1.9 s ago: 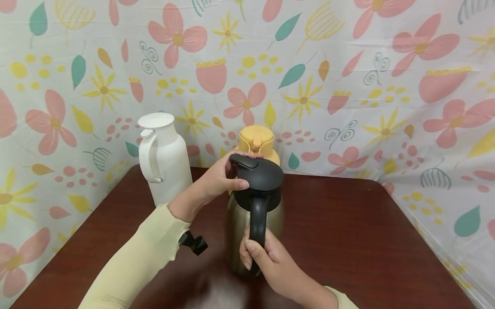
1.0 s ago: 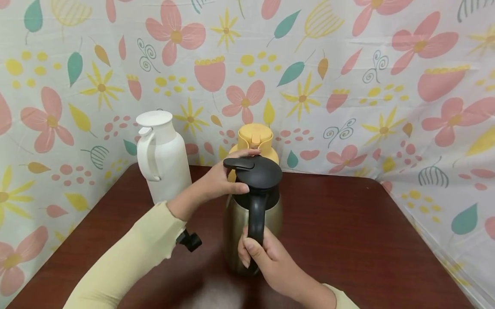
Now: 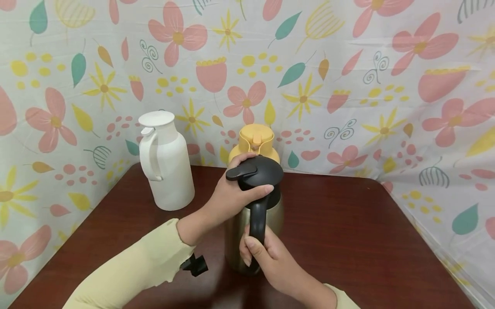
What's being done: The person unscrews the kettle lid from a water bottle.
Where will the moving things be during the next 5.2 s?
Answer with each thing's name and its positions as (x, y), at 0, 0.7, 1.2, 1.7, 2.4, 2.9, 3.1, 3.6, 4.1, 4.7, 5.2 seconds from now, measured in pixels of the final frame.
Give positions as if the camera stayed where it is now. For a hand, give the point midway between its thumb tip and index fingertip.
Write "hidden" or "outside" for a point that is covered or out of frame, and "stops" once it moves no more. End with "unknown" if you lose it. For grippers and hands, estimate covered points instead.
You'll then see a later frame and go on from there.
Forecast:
left hand: (271, 169) (267, 167) (270, 168) (268, 169) (269, 165) (266, 170) (265, 169) (265, 163) (274, 167) (269, 164) (265, 160)

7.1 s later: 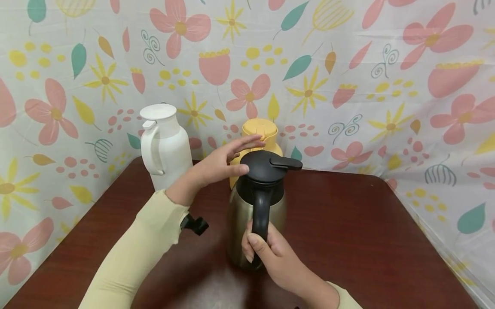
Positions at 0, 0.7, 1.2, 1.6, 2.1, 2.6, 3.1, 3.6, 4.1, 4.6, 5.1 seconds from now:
left hand: (266, 149) (275, 163) (272, 166) (271, 165) (274, 155) (277, 164) (274, 164) (274, 164) (270, 154) (268, 155) (270, 159)

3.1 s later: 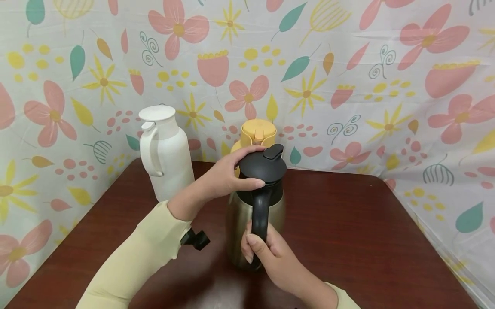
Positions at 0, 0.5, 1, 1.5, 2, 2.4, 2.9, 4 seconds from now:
left hand: (272, 164) (273, 164) (269, 154) (266, 155) (268, 160) (265, 161) (258, 160) (272, 162)

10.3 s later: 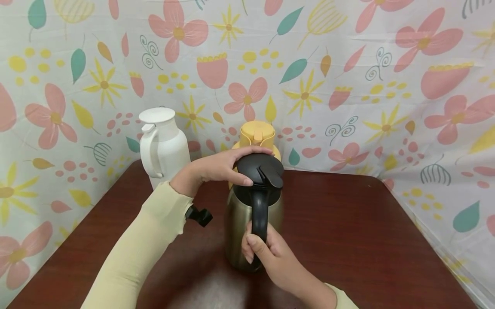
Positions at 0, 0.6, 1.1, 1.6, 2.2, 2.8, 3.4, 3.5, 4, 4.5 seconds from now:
black kettle lid with grey stopper: (260, 169) (260, 167) (260, 163) (256, 160) (248, 152) (234, 150) (212, 163) (211, 171) (205, 208) (207, 220)
left hand: (273, 168) (272, 164) (273, 160) (266, 154) (256, 141) (236, 133) (213, 152) (211, 160) (208, 193) (210, 204)
right hand: (254, 241) (254, 241) (255, 240) (254, 237) (254, 240) (253, 237) (252, 247) (251, 248) (249, 247) (271, 243)

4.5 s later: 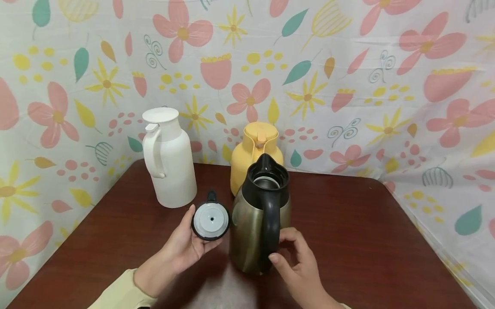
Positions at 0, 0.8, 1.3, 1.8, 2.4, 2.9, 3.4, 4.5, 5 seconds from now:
black kettle lid with grey stopper: (210, 221) (209, 232) (209, 239) (209, 242) (210, 233) (211, 230) (222, 227) (266, 227) (295, 211)
steel kettle with black handle: (261, 220) (261, 219) (261, 220) (261, 220) (261, 220) (260, 219) (270, 217) (328, 199) (345, 185)
left hand: (213, 204) (209, 218) (209, 226) (209, 231) (212, 222) (213, 218) (223, 216) (268, 217) (293, 207)
right hand: (276, 244) (278, 251) (271, 252) (269, 253) (266, 252) (263, 253) (274, 250) (348, 218) (368, 198)

